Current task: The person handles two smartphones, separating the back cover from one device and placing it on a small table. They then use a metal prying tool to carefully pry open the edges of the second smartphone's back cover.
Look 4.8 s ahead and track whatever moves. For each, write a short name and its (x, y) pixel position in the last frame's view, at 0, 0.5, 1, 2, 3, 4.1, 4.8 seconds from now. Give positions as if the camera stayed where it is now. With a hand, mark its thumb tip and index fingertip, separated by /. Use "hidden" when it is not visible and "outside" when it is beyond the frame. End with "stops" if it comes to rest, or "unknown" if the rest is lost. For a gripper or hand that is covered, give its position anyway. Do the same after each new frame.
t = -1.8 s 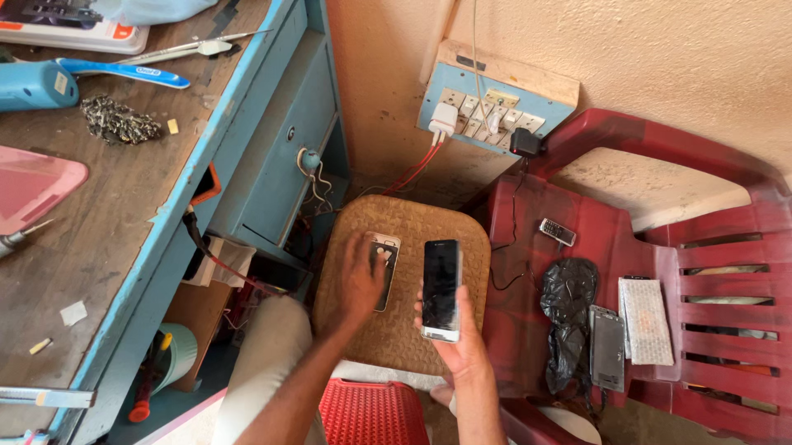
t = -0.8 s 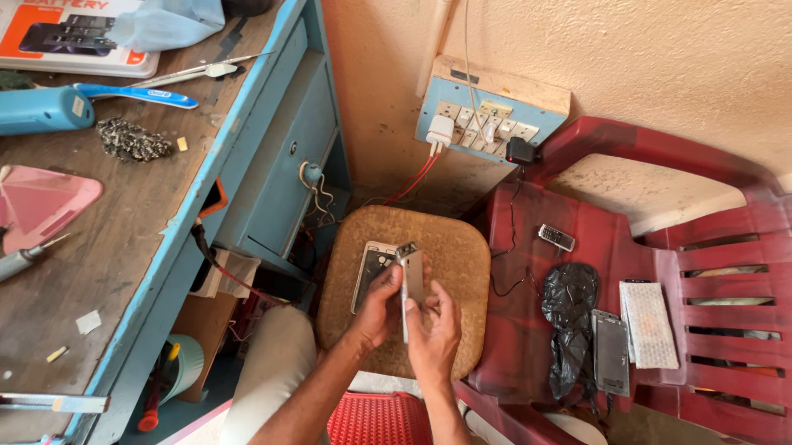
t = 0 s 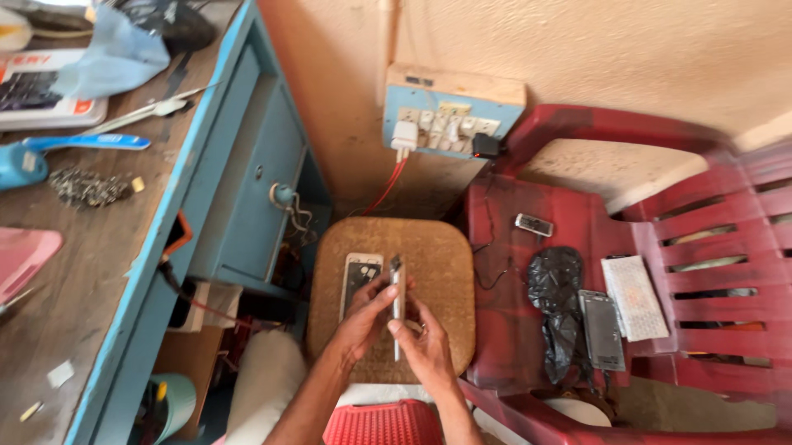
smartphone body with black screen and orange flex cables: (395, 304) (396, 304) (394, 297) (386, 291) (391, 291) (371, 288) (396, 292)
rose-gold phone back cover: (400, 308) (406, 309) (405, 295) (414, 294) (411, 284) stops
left hand: (394, 288)/(407, 278) (395, 287)/(408, 279) (394, 286)/(407, 276) (361, 265)/(408, 268) (366, 270)/(411, 270) (349, 271)/(386, 261) (393, 289)/(382, 255)
right hand: (393, 324)/(402, 295) (397, 318)/(409, 296) (401, 315)/(414, 294) (443, 298)/(438, 285) (411, 323)/(406, 322) (419, 312)/(422, 312) (412, 317)/(411, 304)

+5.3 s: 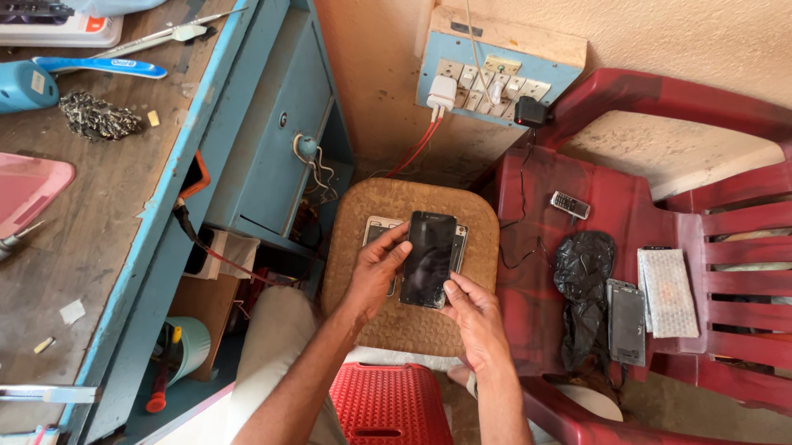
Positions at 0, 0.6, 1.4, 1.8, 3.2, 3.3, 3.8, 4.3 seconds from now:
smartphone body with black screen and orange flex cables: (427, 260) (428, 261) (429, 263) (430, 263) (396, 256) (394, 256) (403, 260) (399, 261)
rose-gold phone back cover: (459, 253) (459, 253) (459, 253) (459, 253) (443, 260) (443, 261) (434, 257) (419, 256)
left hand: (408, 247)/(411, 224) (407, 246)/(412, 224) (413, 251)/(414, 227) (414, 252)/(414, 225) (387, 245)/(415, 226) (387, 244)/(414, 225) (395, 250)/(418, 249) (394, 246)/(426, 237)
right hand: (450, 285)/(443, 273) (452, 285)/(443, 275) (458, 284)/(446, 280) (456, 285)/(445, 279) (456, 272)/(463, 276) (460, 271)/(468, 275) (440, 282)/(451, 263) (410, 283)/(431, 264)

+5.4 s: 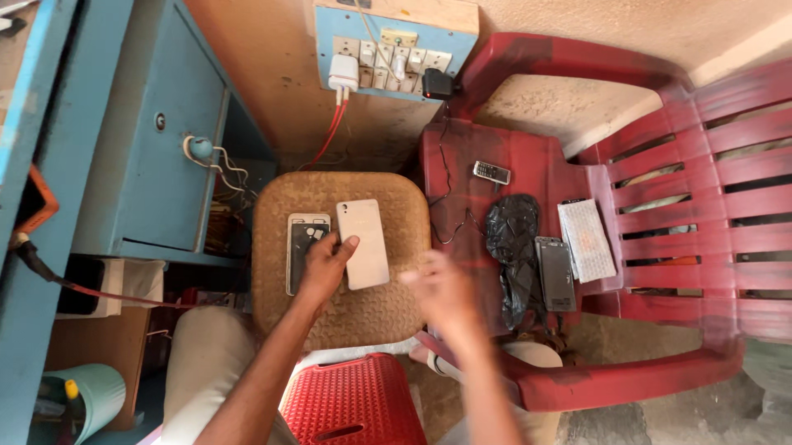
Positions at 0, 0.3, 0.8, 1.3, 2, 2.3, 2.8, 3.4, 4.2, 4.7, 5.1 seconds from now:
rose-gold phone back cover: (363, 244) (366, 241) (361, 244) (370, 225) stops
dark grey phone display panel: (556, 274) (556, 274) (541, 263) (529, 243) (313, 263) (310, 262) (312, 261) (307, 259) (299, 269) (271, 268) (257, 262)
small phone flex-cable component: hidden hidden hidden hidden hidden hidden (377, 244) (366, 249) (367, 237) (195, 251) outside
left hand: (356, 241)/(356, 248) (362, 239)/(348, 240) (358, 248)/(340, 239) (342, 260)/(335, 249) (335, 270)/(340, 258) (331, 269)/(338, 252) (328, 266)/(334, 251) (329, 266)/(332, 251) (334, 269)/(329, 258) (342, 271)/(337, 258) (344, 278)/(341, 266)
right hand: (411, 278)/(426, 260) (535, 290)/(564, 292) (527, 297)/(559, 294) (517, 281)/(562, 260) (362, 265)/(361, 242) (357, 260)/(355, 246) (383, 246)/(380, 243) (357, 254)/(364, 256) (369, 232)/(369, 225) outside outside

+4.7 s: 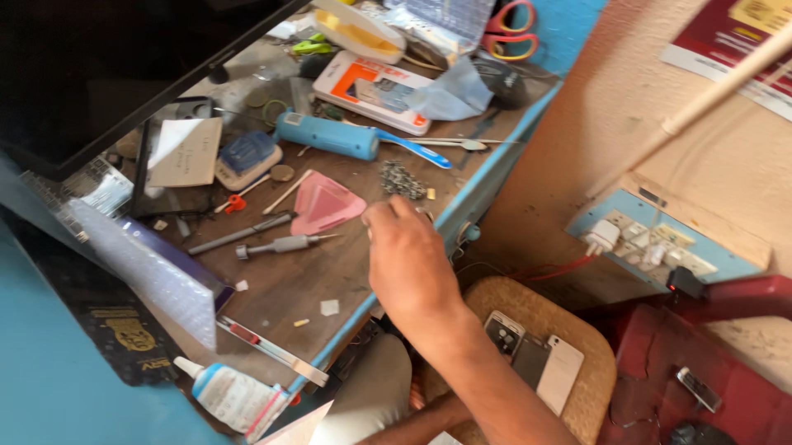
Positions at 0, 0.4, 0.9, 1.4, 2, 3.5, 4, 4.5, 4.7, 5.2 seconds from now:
dark grey phone display panel: (530, 362) (528, 352) (534, 354) (531, 350) (540, 372) (536, 363) (536, 378) (536, 375) stops
slim metal prying blade: (272, 351) (272, 351) (272, 351) (272, 351) (308, 343) (575, 401) (572, 389) (572, 385) (562, 382) (559, 379)
small phone flex-cable component: (459, 306) (345, 227) hidden hidden (373, 222) stops
left hand: (523, 387)/(521, 371) (519, 393)/(516, 380) (526, 396)/(521, 385) (528, 396)/(522, 387) (530, 376)/(524, 370) (533, 357)/(546, 350) (518, 326)/(556, 349) (519, 324)/(555, 332) stops
right hand: (374, 235)/(368, 223) (346, 235)/(336, 215) (308, 191)/(305, 180) (301, 226)/(294, 221) (323, 363)/(318, 319) (588, 394)/(580, 367) (564, 371)/(576, 354) (563, 368)/(575, 353) (555, 368)/(565, 353) (555, 366)/(564, 352)

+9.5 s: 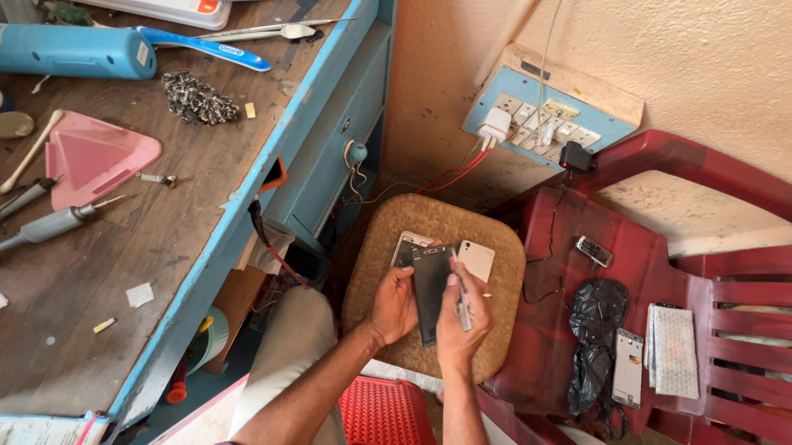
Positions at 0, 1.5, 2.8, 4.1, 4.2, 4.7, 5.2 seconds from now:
slim metal prying blade: (462, 294) (459, 295) (451, 299) (446, 294) (446, 296) (454, 295) (435, 300)
right hand: (453, 280)/(458, 262) (451, 284)/(459, 267) (441, 286)/(445, 267) (440, 284)/(441, 268) (440, 284)/(439, 268) (449, 283)/(448, 269) (427, 288)/(431, 270)

